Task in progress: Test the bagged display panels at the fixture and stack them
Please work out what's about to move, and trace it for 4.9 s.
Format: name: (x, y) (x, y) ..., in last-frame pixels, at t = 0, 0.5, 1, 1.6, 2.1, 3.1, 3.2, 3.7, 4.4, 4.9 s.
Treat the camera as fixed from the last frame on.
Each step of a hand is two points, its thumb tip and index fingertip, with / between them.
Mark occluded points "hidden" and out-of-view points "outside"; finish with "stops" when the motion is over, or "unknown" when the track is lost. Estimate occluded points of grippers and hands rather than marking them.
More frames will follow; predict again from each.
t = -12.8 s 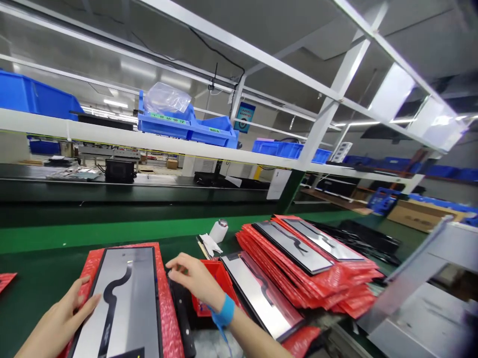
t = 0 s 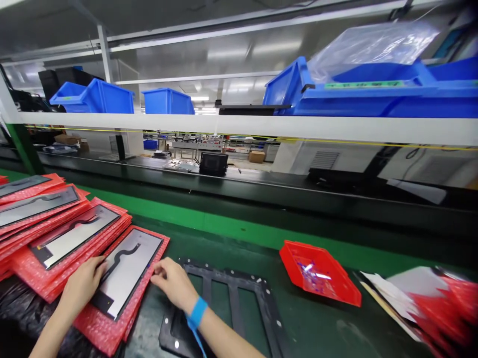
display panel on red bubble bag: (124, 272) (123, 272) (121, 272) (143, 260) (213, 298) (210, 294) (210, 294) (210, 294) hidden hidden
display panel on red bubble bag: hidden hidden hidden hidden (118, 283) (123, 278) (121, 278) (117, 276) (205, 283) (216, 302)
left hand: (106, 264)/(105, 260) (110, 250)/(105, 258) (112, 254)/(103, 262) (142, 239)/(134, 235) (197, 273)/(184, 250) (106, 253)/(101, 259) (107, 251)/(104, 257) (114, 245)/(108, 248) (196, 246)/(185, 223) (136, 244)/(136, 243)
right hand: (155, 281)/(155, 275) (151, 266)/(151, 267) (152, 264)/(152, 269) (208, 259)/(201, 255) (271, 253)/(260, 251) (152, 265)/(152, 265) (150, 269)/(151, 267) (149, 269)/(151, 268) (329, 263)/(319, 270) (182, 259)/(185, 265)

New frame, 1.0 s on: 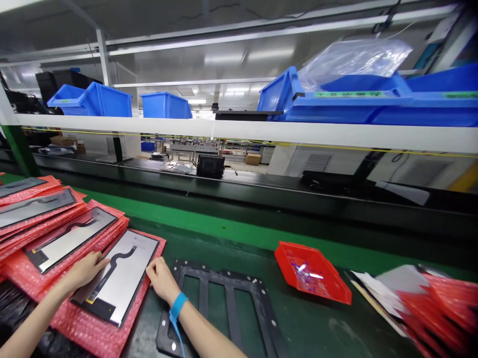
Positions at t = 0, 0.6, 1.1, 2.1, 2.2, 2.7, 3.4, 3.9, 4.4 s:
display panel on red bubble bag: (118, 275) (141, 262) (210, 299) (207, 295) (207, 295) (207, 295) hidden hidden hidden
display panel on red bubble bag: hidden hidden (115, 286) (120, 281) (118, 281) (114, 279) (202, 284) (213, 303) (213, 303)
red bubble-wrap bag: hidden hidden hidden hidden hidden hidden (144, 240) (144, 240) (129, 310)
left hand: (108, 257)/(100, 266) (139, 242)/(132, 238) (194, 274)/(182, 252) (103, 257)/(98, 262) (104, 255)/(100, 260) (111, 248)/(105, 251) (193, 247)/(182, 225) (133, 246)/(133, 246) (114, 252)/(105, 257)
right hand: (150, 267)/(150, 272) (205, 260)/(198, 256) (265, 253)/(254, 251) (150, 267)/(149, 267) (147, 272)/(148, 270) (147, 271)/(148, 271) (318, 261)/(309, 269) (179, 260)/(183, 267) (151, 266)/(153, 267)

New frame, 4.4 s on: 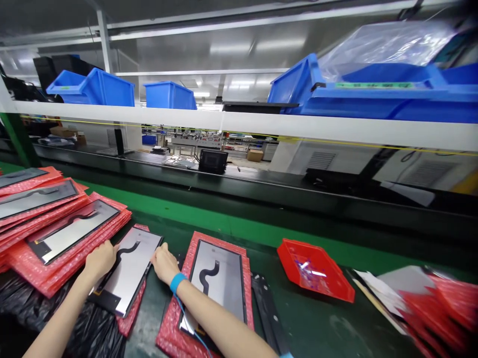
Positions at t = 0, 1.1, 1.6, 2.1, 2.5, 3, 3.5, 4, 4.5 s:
silver display panel with flex cable: (125, 268) hidden hidden hidden (225, 296) (230, 304) (242, 329) (268, 330) (284, 300)
red bubble-wrap bag: (133, 303) hidden hidden hidden (301, 329) (279, 316) (251, 298) (281, 299) (277, 261)
right hand: (154, 259)/(155, 260) (338, 253)/(336, 257) (332, 261)/(325, 257) unknown

